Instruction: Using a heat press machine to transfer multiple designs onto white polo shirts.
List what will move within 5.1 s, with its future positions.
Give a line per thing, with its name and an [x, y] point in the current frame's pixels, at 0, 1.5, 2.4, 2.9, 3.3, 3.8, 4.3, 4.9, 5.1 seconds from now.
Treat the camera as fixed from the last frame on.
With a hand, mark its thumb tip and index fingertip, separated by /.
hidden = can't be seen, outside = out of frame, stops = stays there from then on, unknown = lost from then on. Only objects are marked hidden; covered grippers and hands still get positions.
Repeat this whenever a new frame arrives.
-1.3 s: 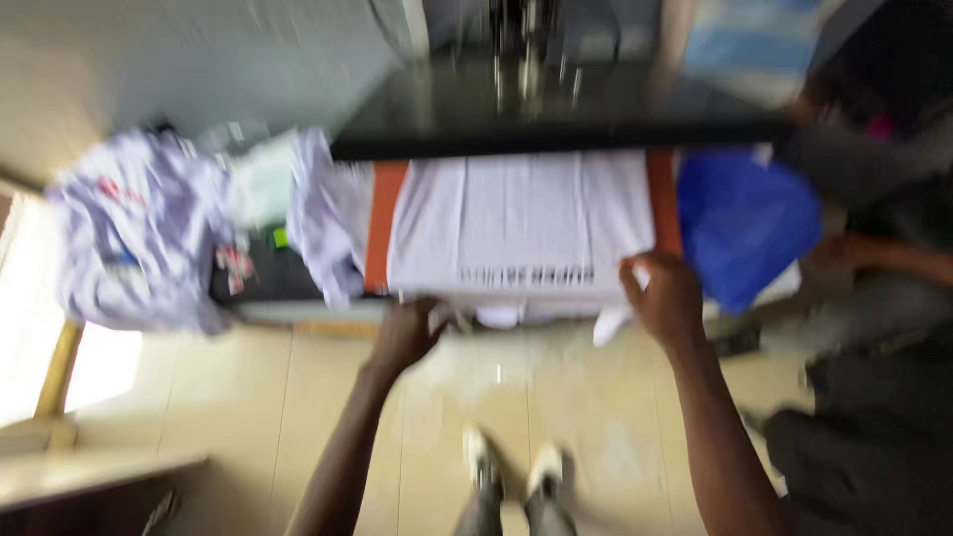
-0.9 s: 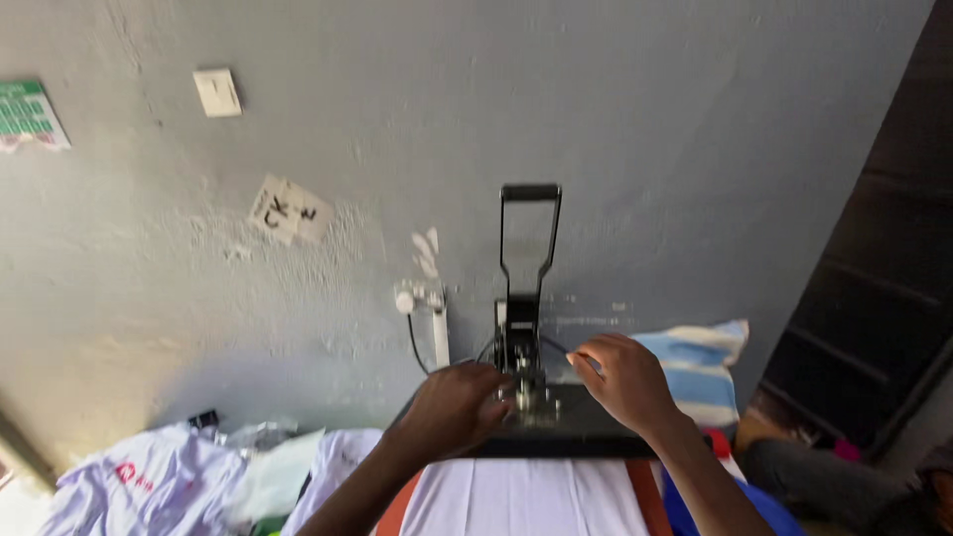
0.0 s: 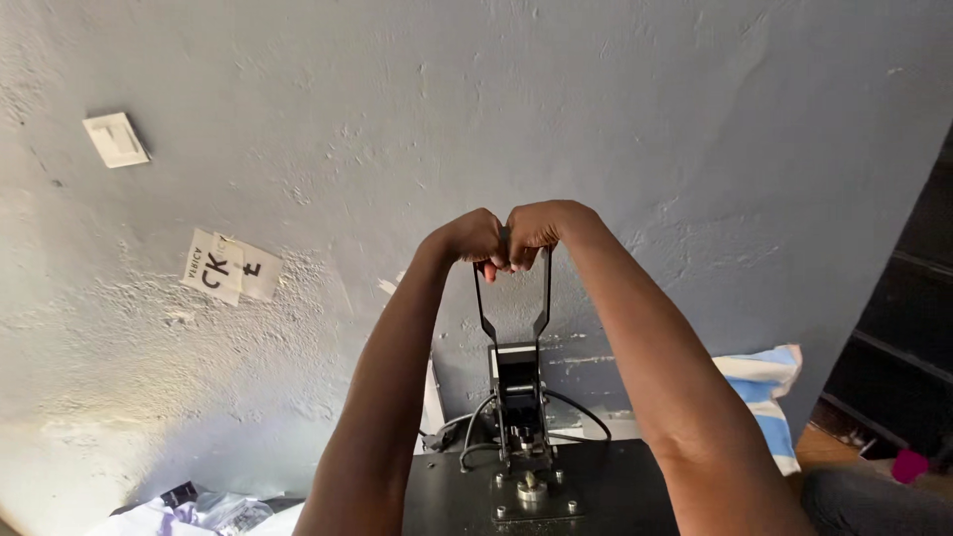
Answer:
black heat press lid with lever handle: [529, 484] outside outside outside outside outside outside [543, 497] [540, 497]
left hand: [503, 273]/[503, 263] outside outside [529, 531]/outside [526, 499]/outside [527, 514]/[513, 524] [517, 460]/[515, 438] [511, 251]/[508, 243] [503, 241]/[501, 236]
right hand: [507, 266]/[508, 269] outside outside [530, 523]/outside [531, 504]/[546, 532] outside [535, 455]/[553, 450] [521, 244]/[535, 246] [517, 236]/[527, 241]

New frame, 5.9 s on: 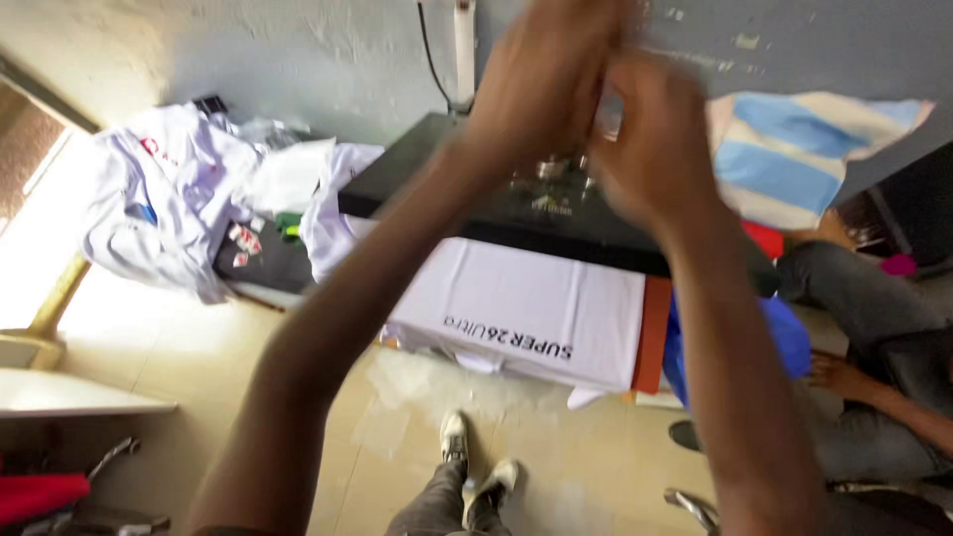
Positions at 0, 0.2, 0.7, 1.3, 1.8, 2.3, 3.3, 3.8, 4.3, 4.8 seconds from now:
transfer sheet with smartphone pictures: hidden hidden hidden hidden hidden hidden [254, 191] [369, 311] [402, 359] [413, 375]
left hand: [582, 65]/[610, 51] [510, 319]/[531, 302] [450, 347]/[439, 303] [265, 342]/[271, 328] [245, 276]/[248, 263] [263, 213]/[258, 215] [233, 193]/[243, 182] [356, 318]/[366, 304] [387, 369]/[390, 354] [403, 385]/[406, 374]
right hand: [600, 118]/[601, 119] [507, 338]/[507, 331] [494, 356]/[507, 316] [253, 321]/[246, 307] [246, 263]/[233, 249] [266, 212]/[264, 195] [289, 183]/[294, 184] [451, 299]/[447, 306] [484, 328]/[492, 315] [528, 314]/[524, 300]

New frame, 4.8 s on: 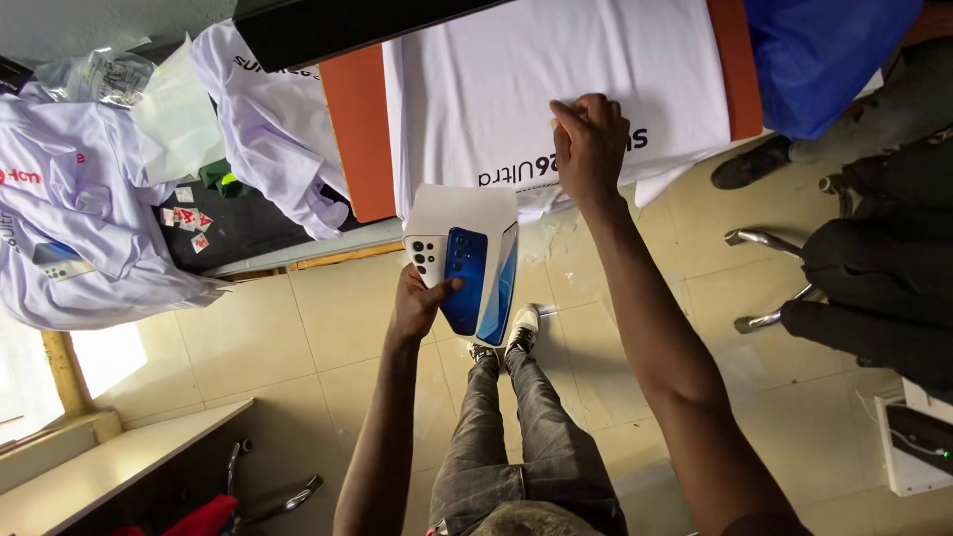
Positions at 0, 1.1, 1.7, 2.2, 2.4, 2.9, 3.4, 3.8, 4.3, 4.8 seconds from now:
transfer sheet with smartphone pictures: [465, 268] [571, 259] [569, 105] [549, 101] [550, 88] [540, 83] [541, 86] [552, 84] [567, 87] [565, 89]
left hand: [461, 284]/[457, 271] [568, 271]/[560, 234] [442, 183]/[396, 165] [506, 202]/[504, 168] [512, 213]/[526, 177] [502, 202]/[495, 166] [508, 203]/[501, 167] [515, 204]/[512, 161] [521, 208]/[514, 167] [513, 220]/[503, 183]
right hand: [562, 124]/[550, 108] [607, 229]/[572, 196] [611, 136]/[613, 145] [616, 166]/[616, 164] [602, 165]/[602, 134] [608, 163]/[608, 129] [669, 125]/[680, 93] [623, 160]/[616, 132] [623, 172]/[614, 144] [625, 171]/[616, 144]

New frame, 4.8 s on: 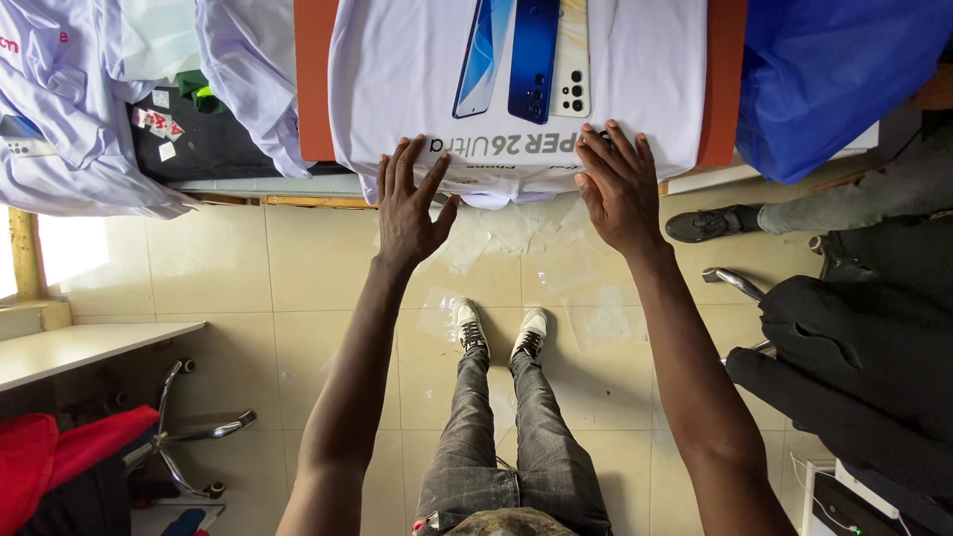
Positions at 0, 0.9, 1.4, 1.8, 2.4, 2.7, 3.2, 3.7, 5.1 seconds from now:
right hand: [574, 176]/[574, 145] [581, 168]/[579, 139] [580, 170]/[577, 140] [580, 171]/[578, 142] [588, 169]/[582, 143] [580, 167]/[576, 140] [585, 189]/[578, 169] [576, 173]/[573, 146] [590, 181]/[592, 151]

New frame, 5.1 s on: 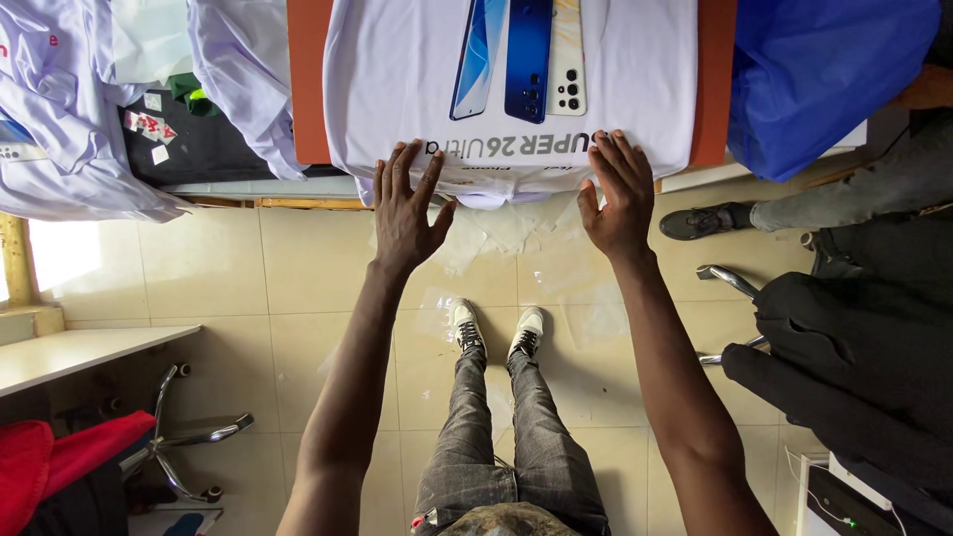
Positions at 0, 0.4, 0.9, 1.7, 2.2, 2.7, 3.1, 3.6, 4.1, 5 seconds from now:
transfer sheet with smartphone pictures: [526, 74] [527, 72] [527, 69] [550, 63] [550, 63] [550, 63] [550, 63] hidden hidden hidden
left hand: [453, 205]/[442, 153] [450, 202]/[440, 153] [450, 201]/[441, 151] [456, 204]/[458, 178] unknown
right hand: [586, 182]/[587, 152] [595, 173]/[596, 142] [576, 169]/[575, 138] [647, 131]/[634, 130] unknown

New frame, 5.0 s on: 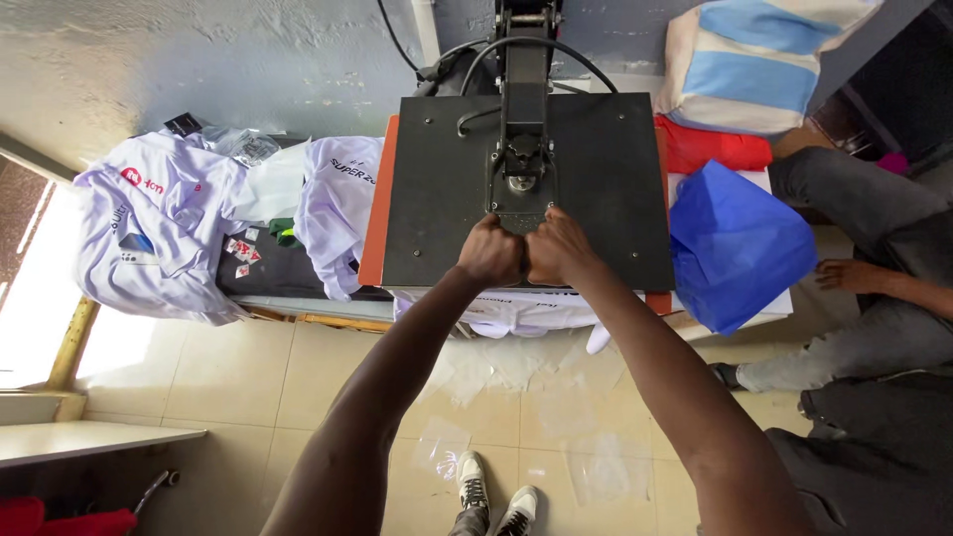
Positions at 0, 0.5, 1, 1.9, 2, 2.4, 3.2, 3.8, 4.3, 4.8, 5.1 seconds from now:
left hand: [527, 255]/[512, 256] [524, 251]/[514, 257] [526, 253]/[517, 253] [527, 235]/[512, 182] [528, 214]/[491, 178] [526, 175]/[498, 194] [532, 146]/[506, 188] [529, 136]/[506, 177] stops
right hand: [528, 268]/[539, 256] [531, 270]/[539, 256] [530, 270]/[539, 255] [497, 264]/[516, 231] [522, 235]/[521, 190] [530, 180]/[552, 188] [526, 150]/[535, 200] [527, 148]/[535, 196] stops

